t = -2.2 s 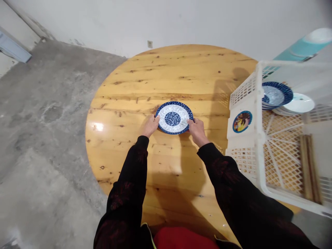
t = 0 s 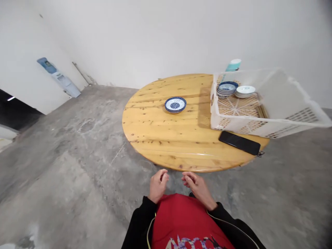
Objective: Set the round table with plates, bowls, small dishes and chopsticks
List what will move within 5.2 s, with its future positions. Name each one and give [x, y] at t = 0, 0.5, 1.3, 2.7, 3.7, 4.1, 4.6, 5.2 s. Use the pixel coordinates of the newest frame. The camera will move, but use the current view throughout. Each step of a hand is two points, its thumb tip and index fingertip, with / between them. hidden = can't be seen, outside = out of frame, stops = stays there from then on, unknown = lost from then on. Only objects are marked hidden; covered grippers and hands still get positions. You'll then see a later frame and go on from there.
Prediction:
blue-and-white patterned plate: hidden hidden hidden hidden [181, 99] [176, 126] [172, 136] [174, 137]
left hand: [166, 173]/[168, 173] [139, 171]/[142, 172] [142, 157]/[145, 159] [163, 105]/[163, 107] [169, 100]/[167, 101] [164, 125]/[161, 124] [161, 133]/[159, 133] [162, 134]/[159, 135]
right hand: [184, 175]/[181, 176] [153, 175]/[152, 176] [154, 155]/[153, 157] [189, 109]/[188, 110] [191, 103]/[191, 105] [186, 132]/[188, 133] [182, 142]/[184, 143] [183, 144]/[184, 145]

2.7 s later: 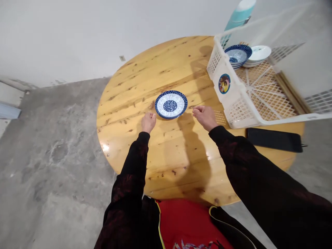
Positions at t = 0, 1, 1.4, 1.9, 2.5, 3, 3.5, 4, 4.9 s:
blue-and-white patterned plate: hidden [177, 100] [189, 149] [188, 161] [189, 161] [190, 161] [188, 161] [189, 162] [183, 162]
left hand: [154, 115]/[154, 117] [159, 106]/[158, 107] [171, 150]/[167, 152] [170, 161]/[167, 163] [171, 161]/[169, 166] [171, 162]/[169, 169] [171, 161]/[169, 168] [171, 163]/[169, 170] [165, 163]/[164, 169]
right hand: [194, 112]/[191, 112] [193, 103]/[194, 105] [209, 155]/[212, 155] [208, 171]/[209, 169] [209, 171]/[210, 171] [231, 177]/[228, 178] [205, 171]/[205, 171] [206, 172]/[205, 172] [199, 174]/[198, 173]

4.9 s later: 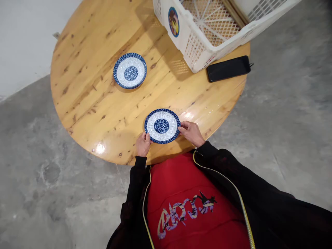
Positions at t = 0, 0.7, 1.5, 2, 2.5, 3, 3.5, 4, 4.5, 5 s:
left hand: [148, 133]/[148, 139] [148, 133]/[148, 140] [147, 134]/[149, 141] [136, 144]/[139, 148] [128, 163]/[132, 165] [146, 194]/[150, 195] [136, 201]/[139, 201] [85, 203]/[93, 200] [87, 171]/[93, 172] [95, 115]/[99, 117]
right hand: [178, 128]/[177, 128] [177, 128]/[178, 128] [180, 127]/[181, 127] [173, 145]/[174, 145] [163, 158]/[166, 156] [175, 187]/[176, 180] [167, 192]/[169, 185] [108, 198]/[113, 194] [125, 138]/[126, 140] [144, 81]/[146, 81]

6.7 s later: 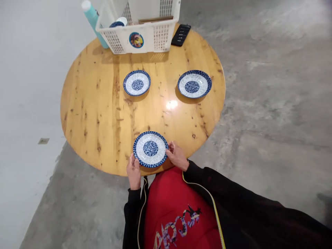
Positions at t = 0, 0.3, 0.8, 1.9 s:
blue-and-white patterned plate: [151, 149] [153, 149] [158, 143] [159, 136]
left hand: [137, 157]/[135, 152] [139, 155]/[137, 150] [144, 151]/[144, 146] [146, 145]/[145, 139]
right hand: [165, 149]/[167, 147] [167, 151]/[168, 149] [172, 146]/[173, 143] [174, 138]/[173, 135]

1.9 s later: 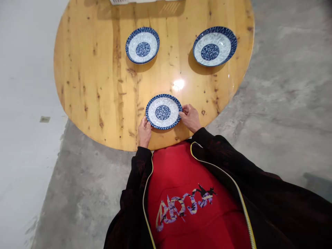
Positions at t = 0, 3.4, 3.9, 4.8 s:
blue-and-white patterned plate: [164, 112] [159, 117] stops
left hand: [150, 121]/[149, 115] [134, 151]/[135, 147] [138, 163]/[138, 158] [95, 179]/[99, 173]

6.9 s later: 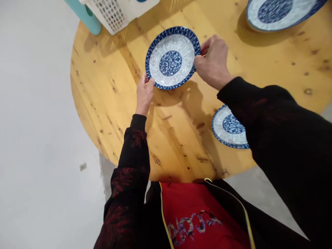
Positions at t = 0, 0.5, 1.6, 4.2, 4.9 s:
blue-and-white patterned plate: [173, 59] [153, 135] [147, 142] [147, 143] [144, 144]
left hand: [154, 77]/[154, 78] [134, 139]/[138, 135] [129, 144]/[133, 139] [132, 142]/[132, 146] [129, 143]/[131, 145]
right hand: [196, 62]/[196, 56] [168, 141]/[173, 140] [160, 151]/[163, 150] unknown

